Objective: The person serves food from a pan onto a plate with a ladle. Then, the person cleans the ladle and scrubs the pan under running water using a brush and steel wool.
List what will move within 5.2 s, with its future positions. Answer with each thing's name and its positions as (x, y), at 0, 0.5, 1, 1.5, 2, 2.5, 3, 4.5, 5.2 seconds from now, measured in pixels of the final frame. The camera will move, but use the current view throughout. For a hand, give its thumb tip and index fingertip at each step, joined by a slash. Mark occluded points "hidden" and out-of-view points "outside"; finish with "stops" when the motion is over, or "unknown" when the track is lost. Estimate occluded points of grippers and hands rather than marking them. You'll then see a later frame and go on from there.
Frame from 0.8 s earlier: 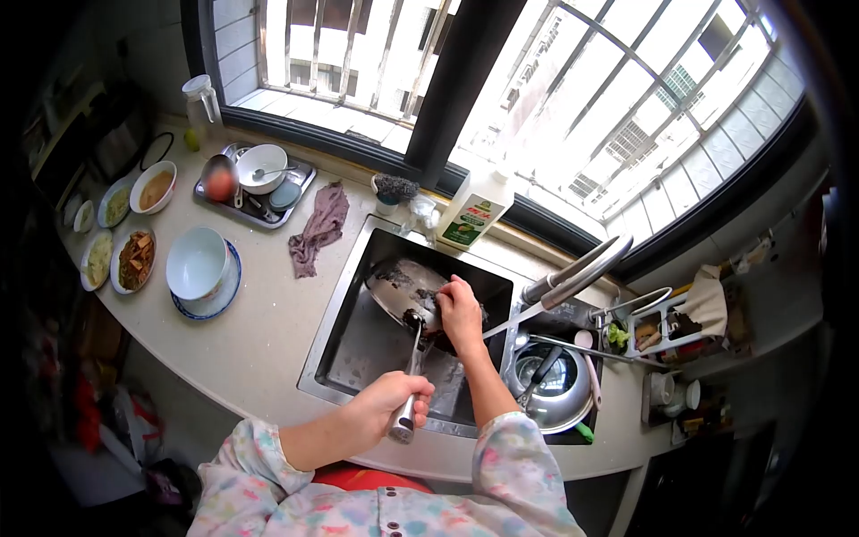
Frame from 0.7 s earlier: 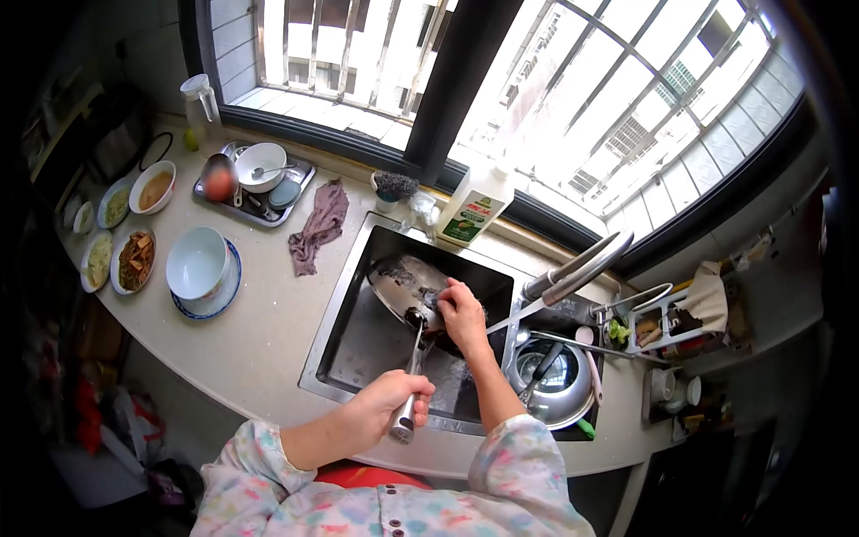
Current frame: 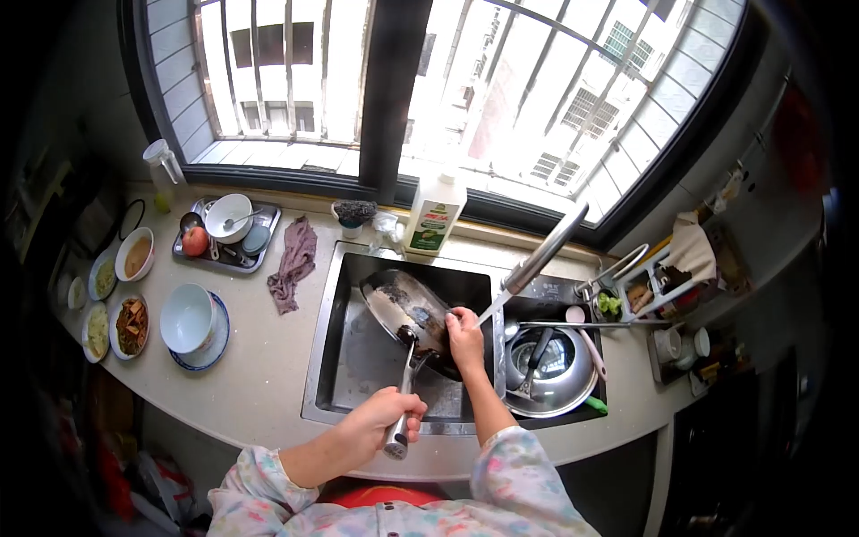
black frying pan with steel handle: (411, 317) (455, 335) (429, 340) (449, 342) (420, 333) (408, 341) (392, 343) (437, 354) (419, 335)
left hand: (424, 404)/(415, 403) (450, 430)/(442, 419) (383, 460)/(377, 436) (372, 447)/(366, 423) (315, 446)/(312, 424) (309, 444)/(302, 426) (294, 438)/(289, 422) (317, 429)/(316, 414) (324, 441)/(315, 425)
right hand: (450, 316)/(454, 313) (471, 327)/(473, 316) (448, 332)/(446, 328) (447, 326)/(456, 310) (408, 308)/(413, 295) (426, 281)/(427, 281) (413, 278)/(415, 279) (453, 322)/(465, 311) (442, 309)/(455, 298)

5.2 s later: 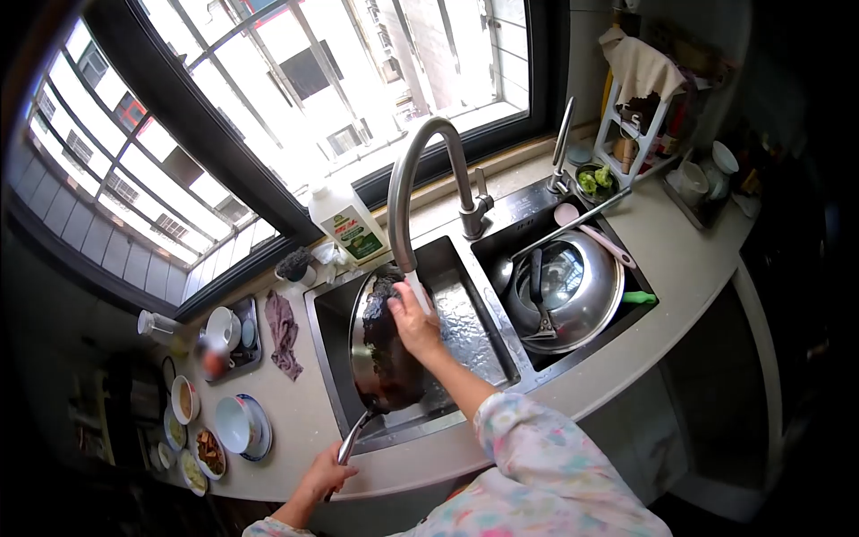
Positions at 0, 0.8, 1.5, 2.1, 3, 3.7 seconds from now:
black frying pan with steel handle: (387, 344) (373, 344) (397, 346) (395, 340) (410, 344) (397, 352)
left hand: (359, 472)/(345, 461) (357, 470)/(349, 460) (344, 454)/(340, 448) (389, 457)/(380, 449) (399, 446)/(392, 441) (402, 463)/(397, 454)
right hand: (393, 309)/(400, 290) (413, 296)/(415, 293) (403, 318)/(399, 299) (455, 335)/(463, 322) (471, 379)/(480, 365) (447, 411)/(440, 403)

